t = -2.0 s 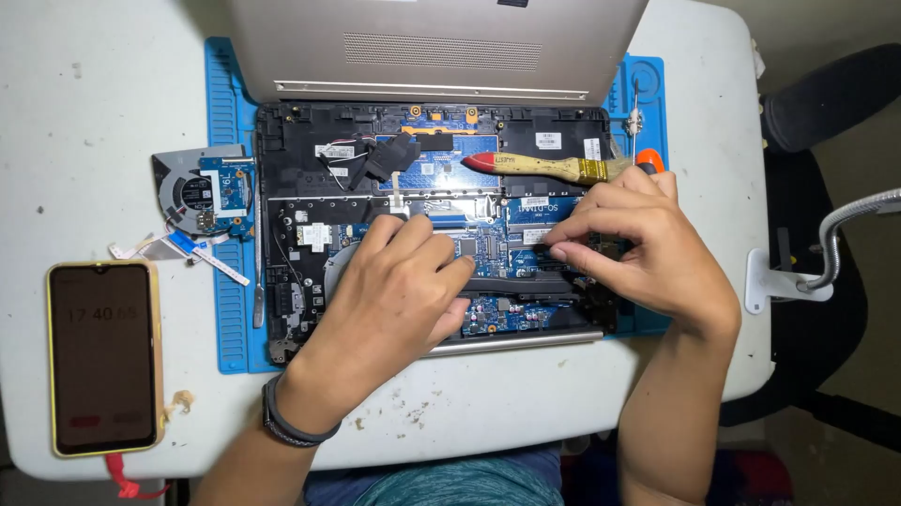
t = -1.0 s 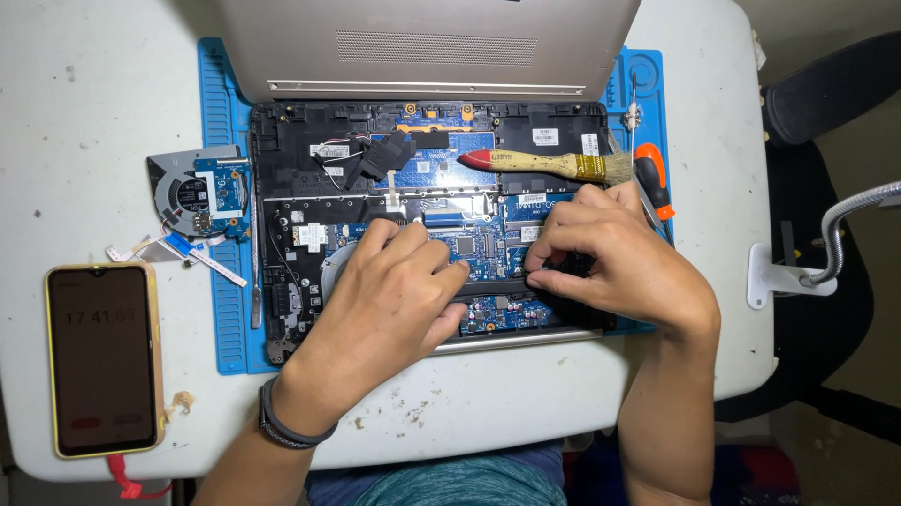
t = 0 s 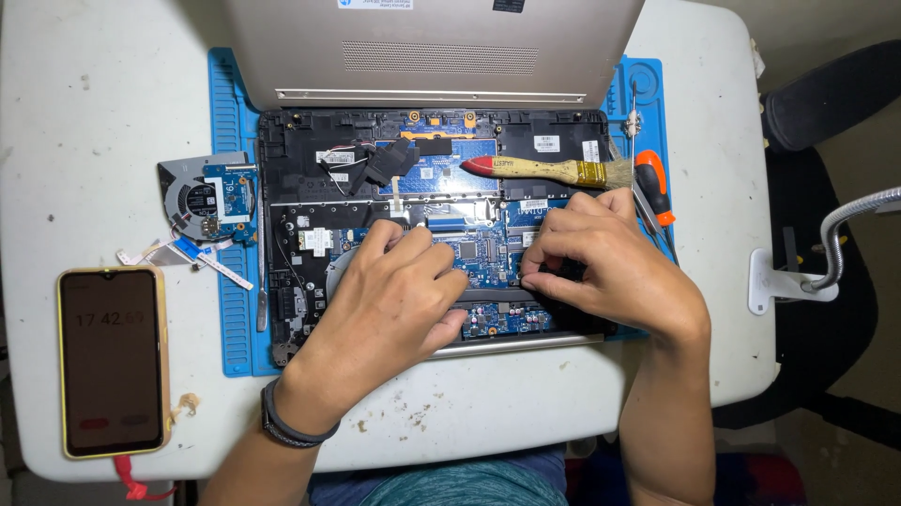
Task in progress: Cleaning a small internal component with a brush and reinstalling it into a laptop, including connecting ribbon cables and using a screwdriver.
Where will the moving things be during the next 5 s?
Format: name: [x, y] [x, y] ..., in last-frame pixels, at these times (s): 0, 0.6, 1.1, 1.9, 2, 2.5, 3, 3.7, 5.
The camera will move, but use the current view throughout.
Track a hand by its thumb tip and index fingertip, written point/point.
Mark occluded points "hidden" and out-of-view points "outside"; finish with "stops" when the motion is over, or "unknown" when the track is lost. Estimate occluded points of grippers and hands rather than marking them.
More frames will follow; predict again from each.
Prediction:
left hand: [460, 305]/[439, 302] [464, 305]/[446, 298] [475, 303]/[456, 297] [478, 306]/[463, 300] [478, 304]/[459, 300] [474, 300]/[461, 295] [385, 286]/[381, 295] [372, 263]/[386, 257] [461, 283]/[458, 285]
right hand: [521, 280]/[529, 282] [525, 279]/[533, 286] [550, 276]/[555, 281] [561, 281]/[575, 284] [562, 281]/[574, 281] [560, 280]/[571, 275] [483, 290]/[487, 275] [405, 335]/[388, 335] [456, 206]/[422, 210]

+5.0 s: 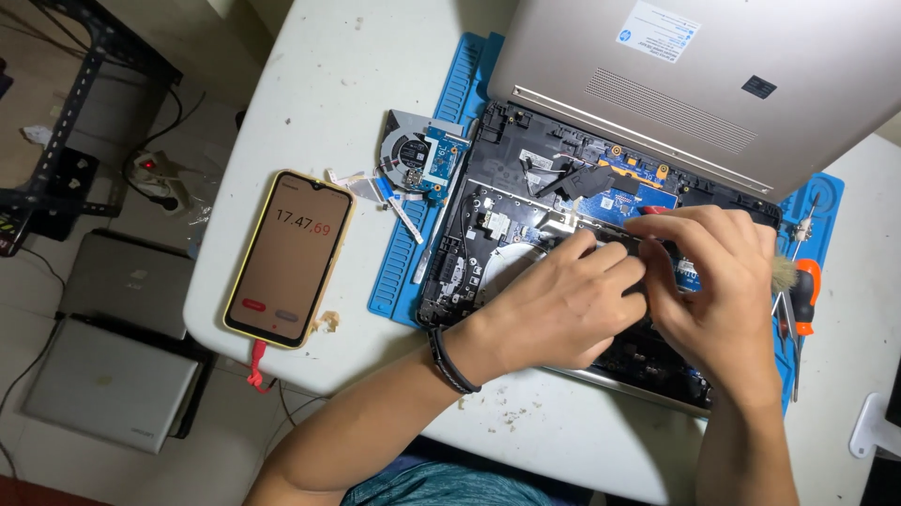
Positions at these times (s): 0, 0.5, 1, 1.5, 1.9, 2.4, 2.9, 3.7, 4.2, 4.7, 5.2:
small blue circuit board: [439, 162] [439, 162] [439, 162] [442, 156] [519, 186] [667, 234] [669, 254] [669, 263] [636, 250] stops
wooden paintbrush with red tip: [711, 245] [711, 245] [711, 245] [711, 245] [711, 245] [711, 245] [711, 245] [717, 239] [841, 279] [830, 296] [815, 307]
left hand: [613, 309]/[612, 310] [614, 339]/[604, 333] [589, 314]/[586, 311] [585, 308]/[586, 306] [601, 316]/[606, 317] [639, 319]/[636, 295] [619, 266]/[632, 206] [649, 306]/[688, 207] [627, 277]/[655, 202] [628, 276]/[655, 205] [619, 280]/[653, 213]
right hand: [653, 241]/[626, 233] [467, 216]/[493, 204] [431, 193]/[483, 195] [442, 194]/[472, 194] [527, 238]/[548, 238] [664, 269]/[682, 268] [658, 286]/[684, 287] [707, 249]/[736, 221] [826, 277]/[859, 267] [863, 287]/[885, 282] [845, 299]/[869, 293]

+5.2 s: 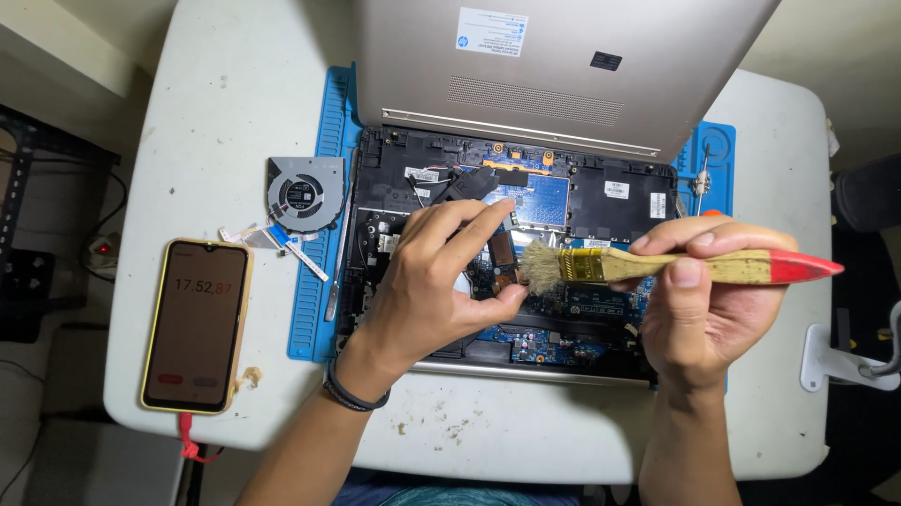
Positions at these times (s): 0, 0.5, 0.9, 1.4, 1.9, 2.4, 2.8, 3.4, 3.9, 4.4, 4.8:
small blue circuit board: [503, 250] [500, 248] [498, 256] [503, 262] [503, 260] [511, 266] [522, 269] [509, 254] [512, 261] [508, 261] [518, 263]
wooden paintbrush with red tip: [681, 267] [681, 267] [653, 266] [654, 285] [646, 289] [659, 288] [701, 284] [705, 284] [664, 289] [593, 263] [583, 279]
left hand: [506, 278]/[510, 208] [505, 274]/[504, 205] [513, 289]/[517, 205] [515, 299]/[517, 211] [514, 301]/[515, 209] [516, 300]/[520, 220] [525, 305]/[528, 212] [514, 285]/[503, 200] [516, 292]/[521, 211] [517, 301]/[507, 197] [517, 301]/[518, 207]
right hand: [686, 257]/[710, 246] [692, 253]/[706, 242] [659, 264]/[675, 251] [662, 291]/[678, 277] [651, 295]/[663, 284] [660, 286]/[679, 285] [721, 296]/[754, 286] [710, 280]/[742, 278] [670, 284]/[699, 279] [549, 298]/[561, 269] [536, 305]/[545, 292]

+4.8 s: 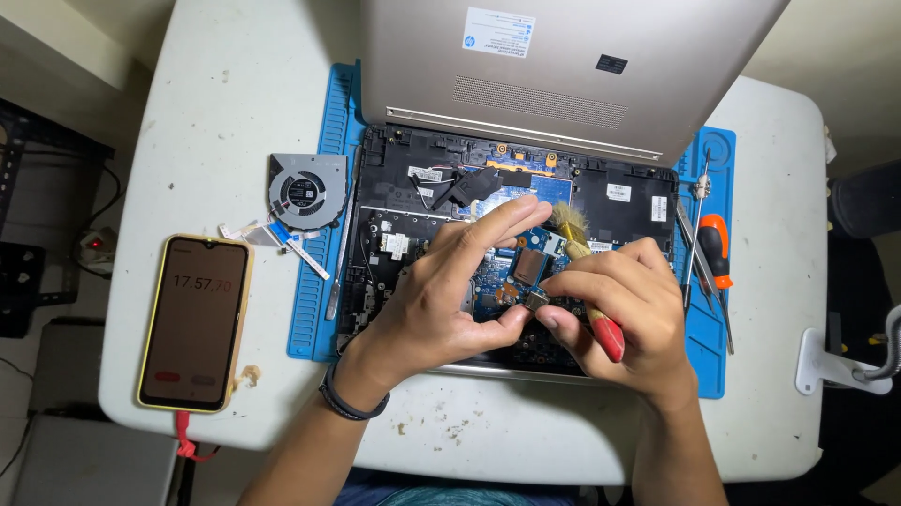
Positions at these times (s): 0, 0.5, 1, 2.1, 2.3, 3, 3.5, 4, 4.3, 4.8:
small blue circuit board: [524, 264] [543, 258] [496, 237] [492, 242] [491, 245] [494, 243] [494, 256] [487, 263] [486, 271] [494, 257]
wooden paintbrush with red tip: [588, 281] [609, 281] [676, 277] [660, 272] [682, 271] [678, 272] [655, 281] [647, 288] [628, 295] [672, 289]
left hand: [522, 302]/[526, 209] [528, 288]/[523, 232] [512, 252]/[495, 261] [500, 259]/[490, 257] [500, 259]/[489, 254] [499, 260]/[487, 256] [505, 267]/[496, 265] [498, 277]/[498, 270] [502, 274]/[500, 277] [506, 268]/[500, 263]
right hand: [542, 306]/[550, 293] [571, 276]/[578, 293] [752, 301]/[676, 249] [706, 279]/[684, 264] [704, 258]/[696, 262] [713, 270]/[702, 267] [676, 274]/[660, 275] [677, 294]/[662, 284] [653, 311]/[635, 296] [711, 297]/[699, 289]

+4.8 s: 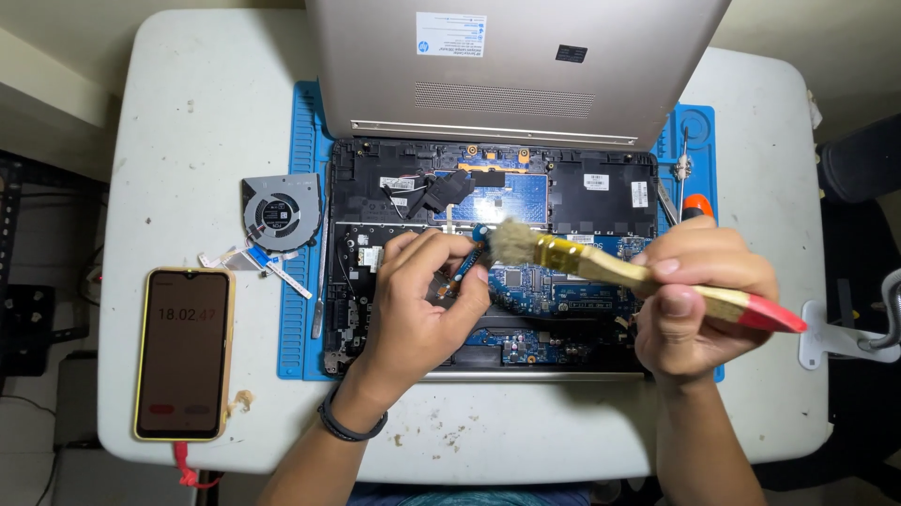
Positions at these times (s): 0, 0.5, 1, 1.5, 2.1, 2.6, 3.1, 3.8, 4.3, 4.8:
small blue circuit board: [466, 261] [455, 250] [452, 245] [442, 235] [438, 239] [461, 239] [479, 242] [482, 243] [486, 254] [497, 258]
wooden paintbrush with red tip: [643, 280] [644, 282] [606, 278] [631, 276] [605, 304] [626, 298] [606, 305] [616, 299] [605, 280] [618, 305]
left hand: [479, 271]/[473, 267] [462, 262]/[455, 260] [461, 259]/[453, 253] [451, 251]/[442, 251] [431, 245]/[427, 239] [423, 238]/[470, 228] [444, 252]/[469, 220] [445, 249]/[467, 220] [462, 269]/[475, 235] [459, 270]/[482, 231]
right hand: [681, 285]/[671, 276] [653, 273]/[639, 284] [629, 288]/[618, 281] [656, 285]/[644, 271] [636, 328]/[625, 312] [661, 327]/[652, 304] [636, 321]/[619, 307] [637, 303]/[627, 297] [643, 290]/[636, 274] [651, 301]/[639, 298]

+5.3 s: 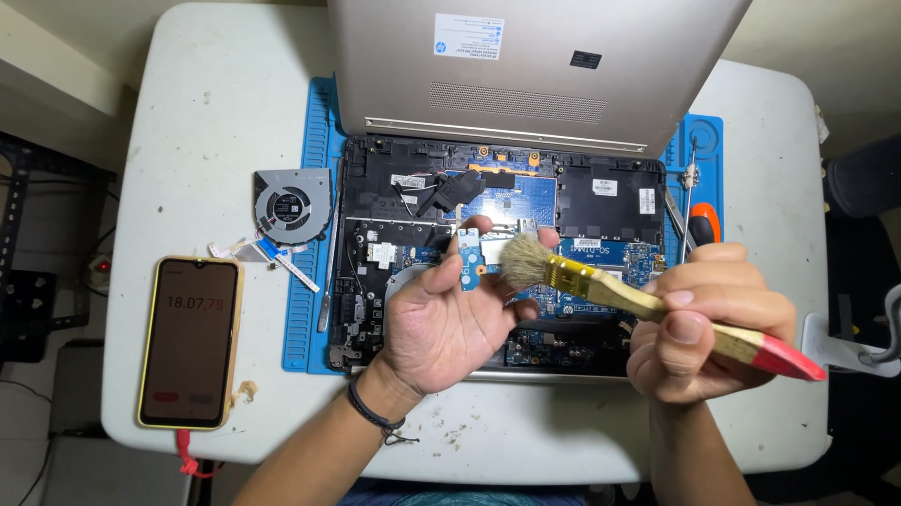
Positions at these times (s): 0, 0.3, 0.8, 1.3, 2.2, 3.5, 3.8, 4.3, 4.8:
wooden paintbrush with red tip: [659, 309] [659, 302] [629, 301] [618, 317] [638, 306] [632, 306] [631, 310] [602, 323] [633, 307]
left hand: [459, 265]/[481, 228] [443, 252]/[465, 220] [470, 273]/[484, 230] [470, 268]/[483, 226] [461, 278]/[483, 239] [457, 263]/[458, 236] [453, 254]/[463, 230] [452, 251]/[476, 228] [453, 264]/[453, 237]
right hand: [689, 305]/[690, 305] [690, 300]/[684, 297] [666, 311]/[658, 301] [648, 339]/[635, 323] [665, 318]/[656, 307] [672, 338]/[662, 318] [666, 339]/[654, 318] [623, 347]/[615, 330] [658, 342]/[662, 317]

